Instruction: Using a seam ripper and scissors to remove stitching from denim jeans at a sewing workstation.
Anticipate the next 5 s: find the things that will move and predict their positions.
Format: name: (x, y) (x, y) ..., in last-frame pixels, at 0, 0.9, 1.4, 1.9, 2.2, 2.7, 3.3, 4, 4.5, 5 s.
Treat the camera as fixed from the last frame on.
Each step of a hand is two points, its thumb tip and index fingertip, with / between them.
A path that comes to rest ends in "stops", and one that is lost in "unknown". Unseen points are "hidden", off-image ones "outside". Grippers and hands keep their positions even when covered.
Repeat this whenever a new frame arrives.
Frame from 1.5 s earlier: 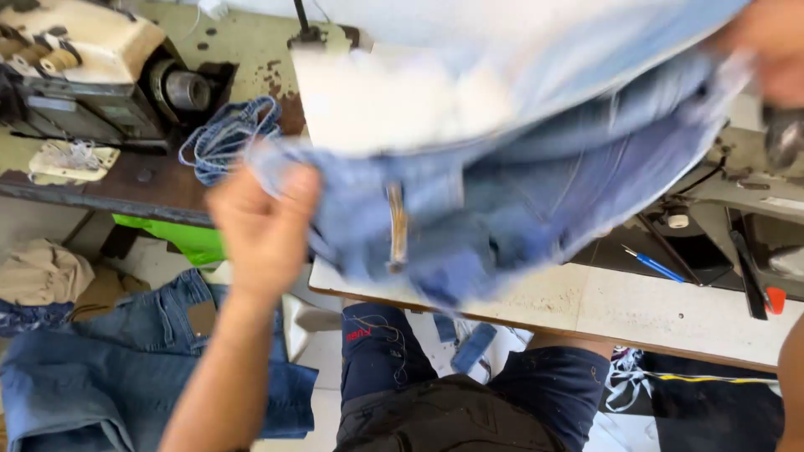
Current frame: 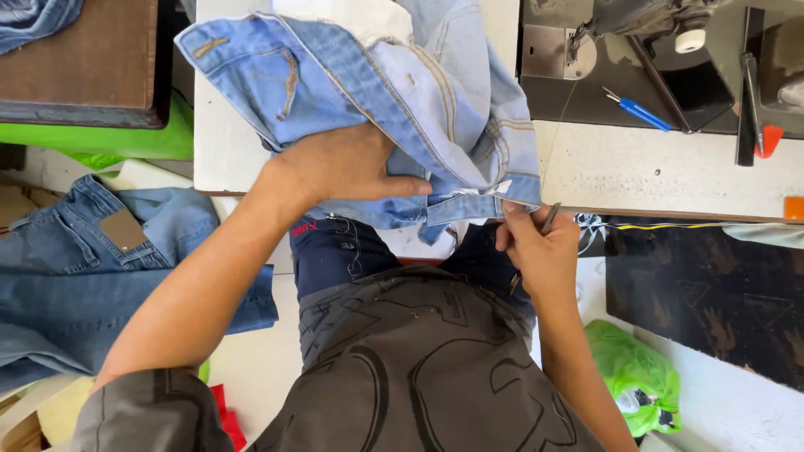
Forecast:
light blue denim jeans: (396, 113) (376, 126) (376, 126) (361, 135) (368, 127) (375, 125) (374, 127) (342, 76) (369, 90) (389, 89)
large metal scissors: (538, 241) (522, 261) (628, 161) (613, 156) stops
left hand: (426, 190)/(409, 142) (291, 95)/(234, 12) (337, 243)/(344, 246) (341, 217)/(357, 225) (292, 225)/(314, 206) (333, 228)/(348, 230) (364, 230)/(362, 224) (304, 66)/(276, 6) (312, 71)/(321, 67) (312, 46)/(324, 58)
right hand: (511, 206)/(502, 232) (469, 244)/(474, 224) (576, 130)/(586, 101) (434, 214)/(409, 207) (401, 197)/(380, 178) (408, 204)/(395, 204) (407, 210)/(395, 205) (471, 49)/outside (457, 77)/(490, 1) (366, 138)/(377, 120)

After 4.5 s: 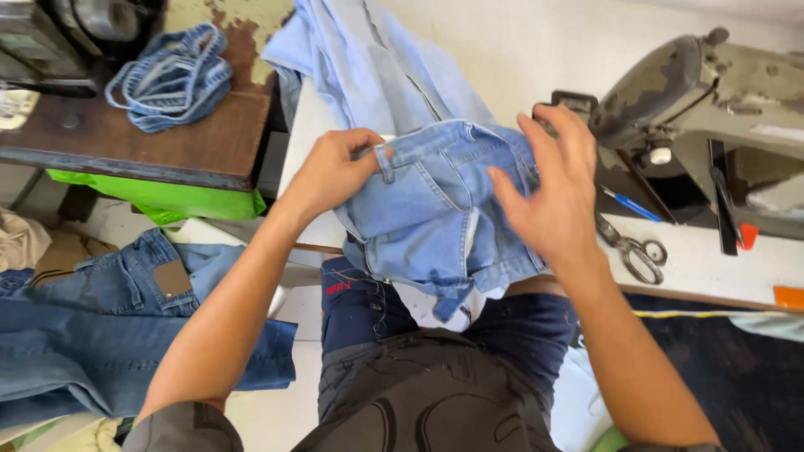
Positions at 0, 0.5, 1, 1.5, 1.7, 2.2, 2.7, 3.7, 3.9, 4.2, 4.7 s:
large metal scissors: (619, 241) (619, 241) (620, 241) (617, 239) (618, 261) (491, 311) (430, 258) (416, 227) (498, 275) (640, 279) (644, 197)
left hand: (386, 154)/(391, 152) (391, 138)/(397, 146) (395, 170)/(396, 172) (396, 171)/(390, 195) (392, 165)/(394, 189) (390, 176)/(393, 194) (387, 187)/(384, 208) (391, 182)/(376, 206) (347, 153)/(346, 161) (397, 166)/(391, 137) (411, 153)/(412, 154)
right hand: (494, 164)/(521, 119) (417, 205)/(426, 193) (650, 273)/(653, 243) (623, 274)/(638, 261) (656, 282)/(637, 285) (491, 376)/(496, 371) (428, 320)/(437, 309) (415, 275)/(450, 294) (482, 318)/(516, 317) (618, 308)/(639, 350) (559, 246)/(572, 220)

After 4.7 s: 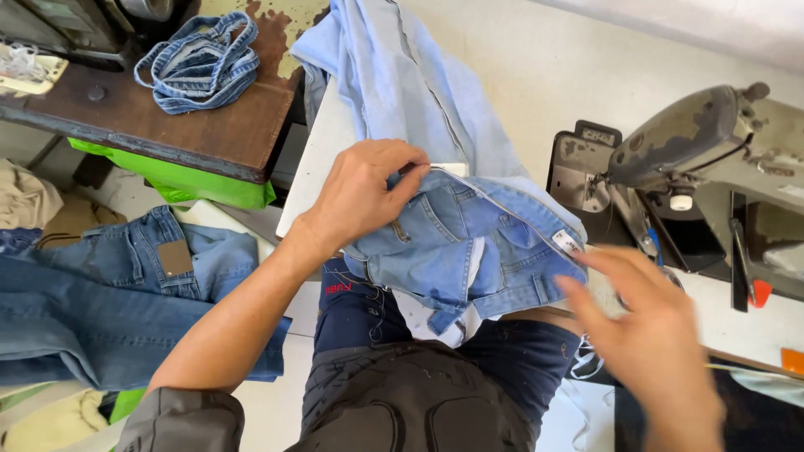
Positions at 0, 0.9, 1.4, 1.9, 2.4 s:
left hand: (423, 168)/(424, 168) (449, 192)/(450, 187) (455, 183)/(448, 193) (450, 211)/(452, 214) (446, 206)/(442, 173)
right hand: (563, 281)/(579, 255) (465, 201)/(456, 193) (467, 199)/(457, 196) (454, 203)/(462, 200) (481, 179)/(469, 181)

